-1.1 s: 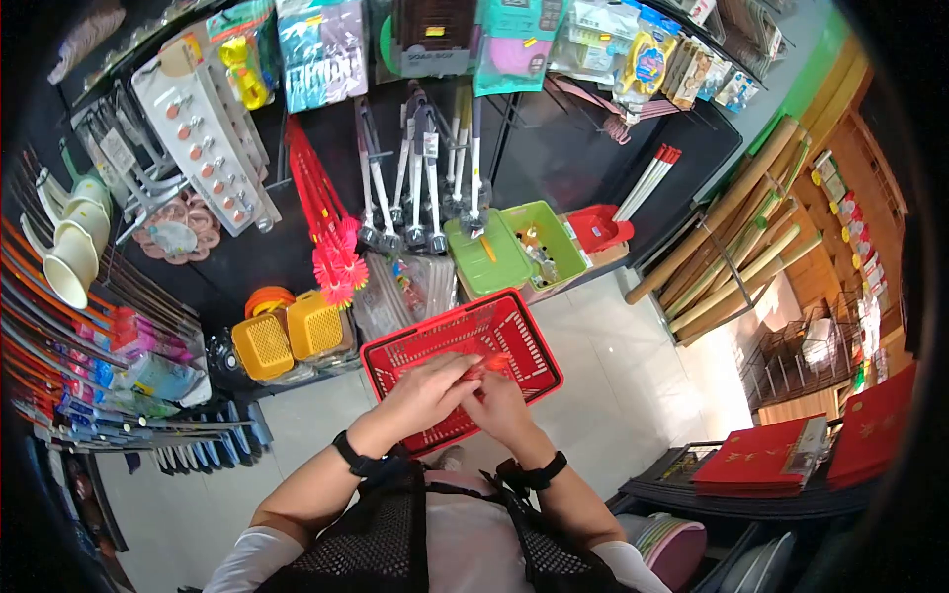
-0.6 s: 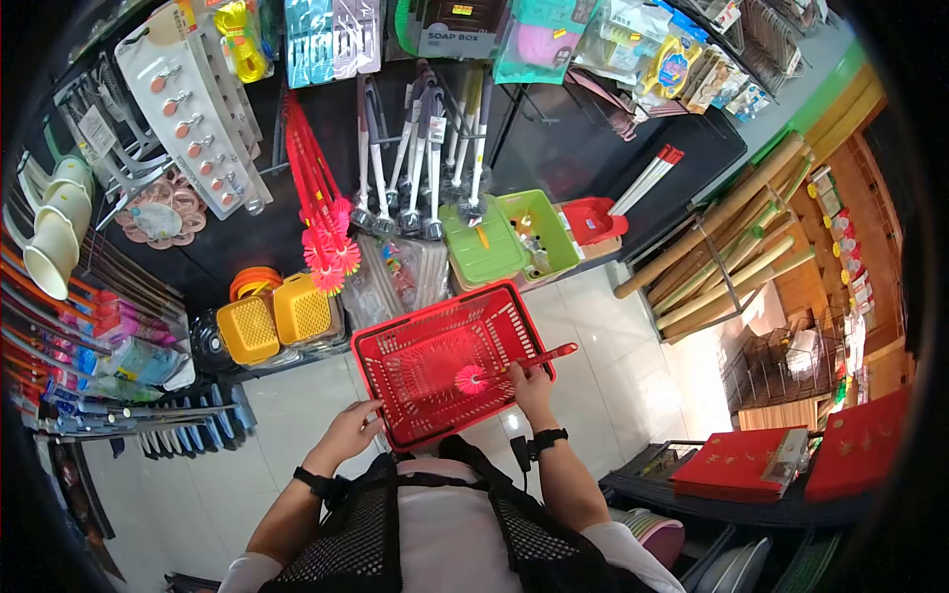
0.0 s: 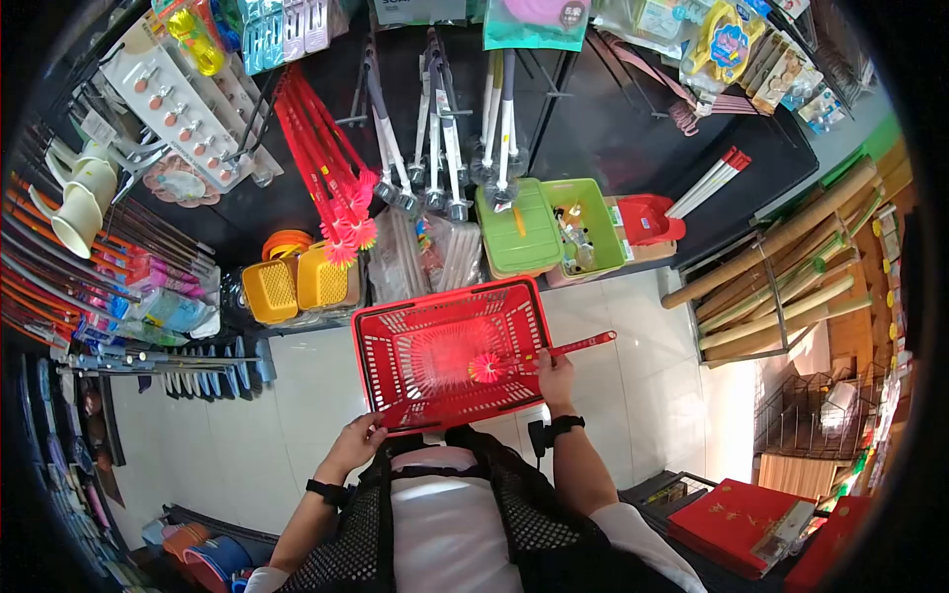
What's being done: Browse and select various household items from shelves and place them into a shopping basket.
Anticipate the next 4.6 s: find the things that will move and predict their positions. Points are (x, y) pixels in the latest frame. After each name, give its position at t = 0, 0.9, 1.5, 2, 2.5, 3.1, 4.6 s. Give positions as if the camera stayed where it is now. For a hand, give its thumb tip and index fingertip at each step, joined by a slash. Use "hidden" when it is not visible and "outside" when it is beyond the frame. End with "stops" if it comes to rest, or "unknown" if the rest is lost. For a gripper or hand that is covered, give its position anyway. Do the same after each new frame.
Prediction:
red plastic shopping basket: (452, 354) (453, 356) (448, 354) (438, 354) (436, 363) (473, 396) (460, 363)
red long-handled toilet brush: (540, 354) (542, 367) (539, 388) stops
red long-handled toilet brush: hidden hidden hidden (335, 193) (320, 242) (421, 323) (539, 357)
left hand: (384, 431)/(380, 416) (399, 433)/(393, 418) (317, 268)/(315, 255) (298, 177)/(294, 169) (281, 224)/(280, 214) (412, 361)/(410, 340) (413, 427)/(411, 418)
right hand: (541, 351)/(541, 355) (558, 365)/(552, 371) (551, 368)/(547, 384) (551, 397)/(547, 407) (513, 391)/(512, 391) (464, 382)/(465, 356) (555, 355)/(551, 358)

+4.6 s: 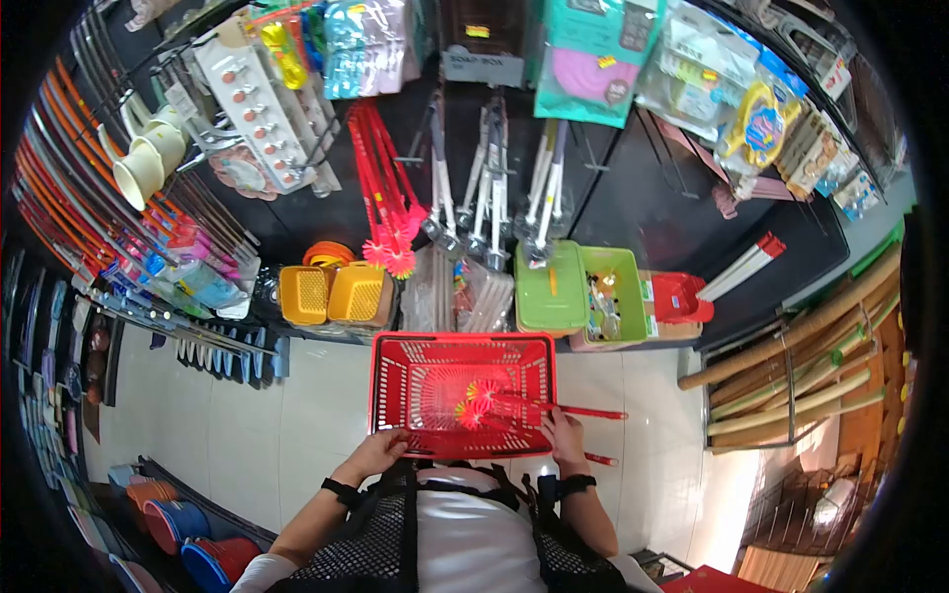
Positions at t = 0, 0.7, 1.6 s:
red plastic shopping basket: (463, 394) (440, 384) (443, 386)
red long-handled toilet brush: hidden (363, 199) (343, 254)
left hand: (405, 444)/(405, 435) (366, 206)/(357, 189) (347, 261)/(348, 255)
right hand: (554, 405)/(549, 408) (515, 422)/(513, 423) (470, 394)/(471, 389)

